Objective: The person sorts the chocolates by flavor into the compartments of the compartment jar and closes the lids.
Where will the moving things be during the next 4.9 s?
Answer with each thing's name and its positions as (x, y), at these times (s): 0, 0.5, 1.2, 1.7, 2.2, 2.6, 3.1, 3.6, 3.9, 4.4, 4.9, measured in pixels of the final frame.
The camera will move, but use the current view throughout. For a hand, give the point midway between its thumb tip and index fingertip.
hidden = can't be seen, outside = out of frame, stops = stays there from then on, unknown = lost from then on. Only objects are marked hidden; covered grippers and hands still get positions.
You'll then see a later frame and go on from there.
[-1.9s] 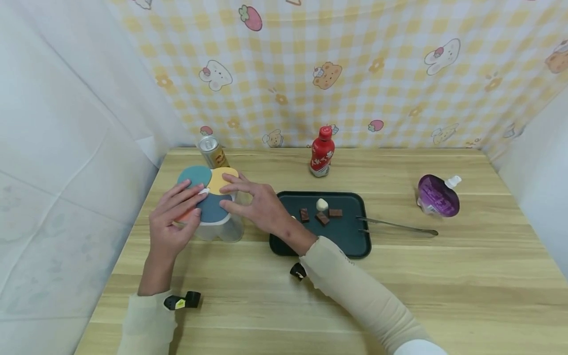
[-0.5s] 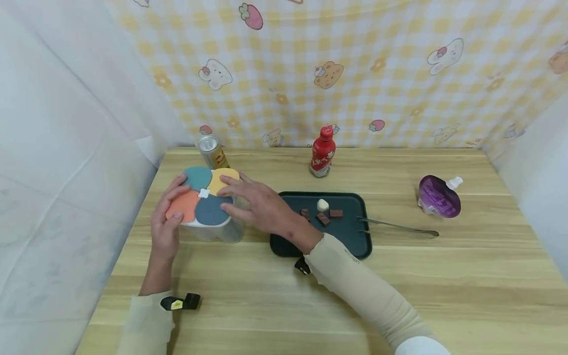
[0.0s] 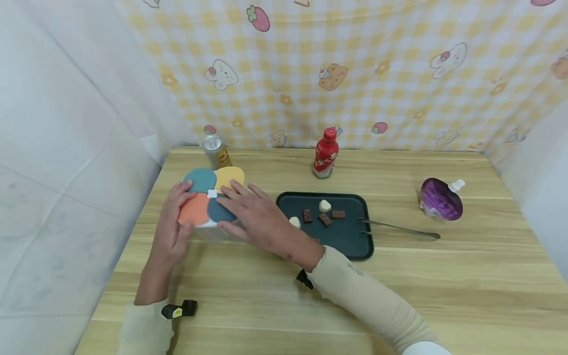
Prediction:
left hand: (186, 206) (197, 220) (213, 225) (213, 217) (213, 216) (213, 215) (209, 210) (204, 205) stops
right hand: (213, 213) (226, 206) (223, 215) (224, 214) (225, 215) (225, 213) (223, 206) (224, 200) (225, 199) (257, 194) (324, 205)

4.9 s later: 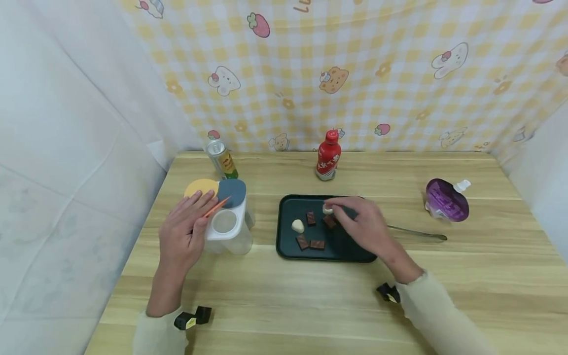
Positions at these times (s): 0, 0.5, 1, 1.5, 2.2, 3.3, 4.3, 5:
metal tongs: (406, 231) (406, 231) (406, 231) (401, 229) (389, 222) (360, 215) (358, 213) (356, 211)
right hand: (326, 207) (388, 220) (405, 233) (405, 239) (394, 233) (363, 218) stops

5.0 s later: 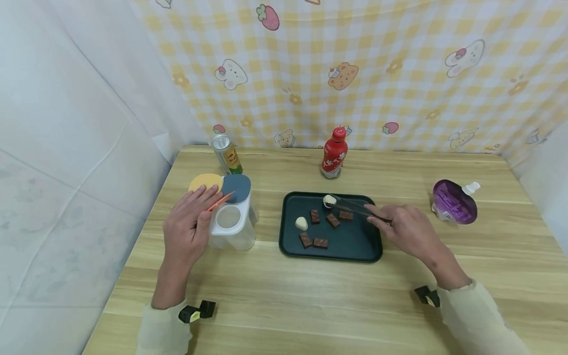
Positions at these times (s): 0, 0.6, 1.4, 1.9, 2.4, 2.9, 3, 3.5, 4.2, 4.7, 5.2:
metal tongs: (363, 211) (312, 206) (267, 223) (266, 221) (268, 221) (307, 222) (315, 224) (328, 227) stops
white chocolate piece: (329, 201) (278, 194) (231, 214) hidden hidden hidden hidden hidden hidden hidden hidden
right hand: (367, 215) (323, 214) (276, 227) (274, 225) (277, 224) (315, 228) (321, 229) (331, 230) stops

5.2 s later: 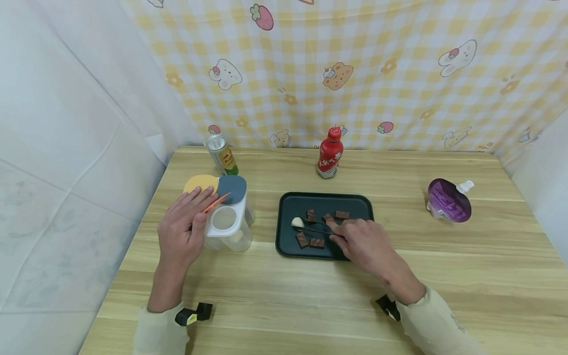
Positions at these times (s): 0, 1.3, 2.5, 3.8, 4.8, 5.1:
metal tongs: (325, 229) (269, 219) (261, 222) (380, 234) (398, 231) (399, 232)
white chocolate piece: (297, 223) (232, 211) hidden hidden hidden hidden
right hand: (327, 233) (277, 224) (268, 226) (384, 239) (404, 238) (403, 239)

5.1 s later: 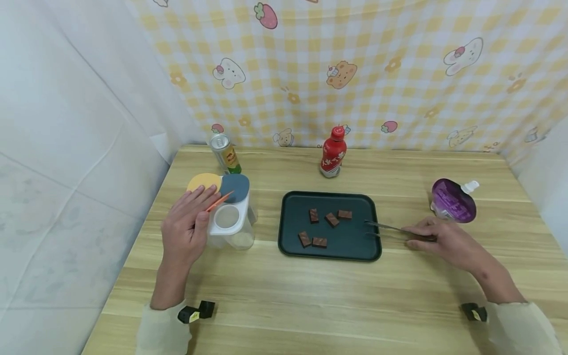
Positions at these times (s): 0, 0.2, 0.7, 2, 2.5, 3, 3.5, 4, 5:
right hand: (406, 240) (406, 240) (406, 240) (244, 203) (230, 202) (230, 208) stops

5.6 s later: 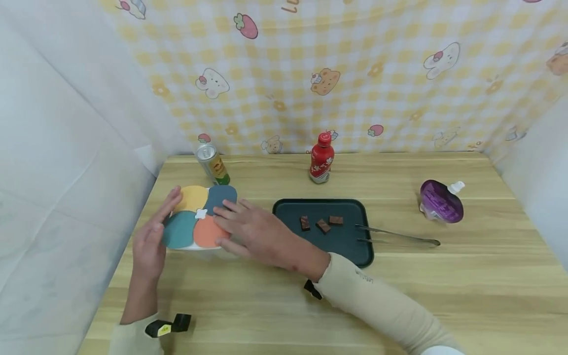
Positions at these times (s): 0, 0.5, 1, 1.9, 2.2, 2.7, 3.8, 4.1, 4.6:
left hand: (167, 208) (171, 204) (173, 218) (202, 234) (203, 230) (202, 231) (199, 226) (197, 224) (193, 219)
right hand: (210, 233) (192, 244) (209, 237) (217, 224) (217, 227) (217, 227) (214, 223) (215, 219) (217, 211)

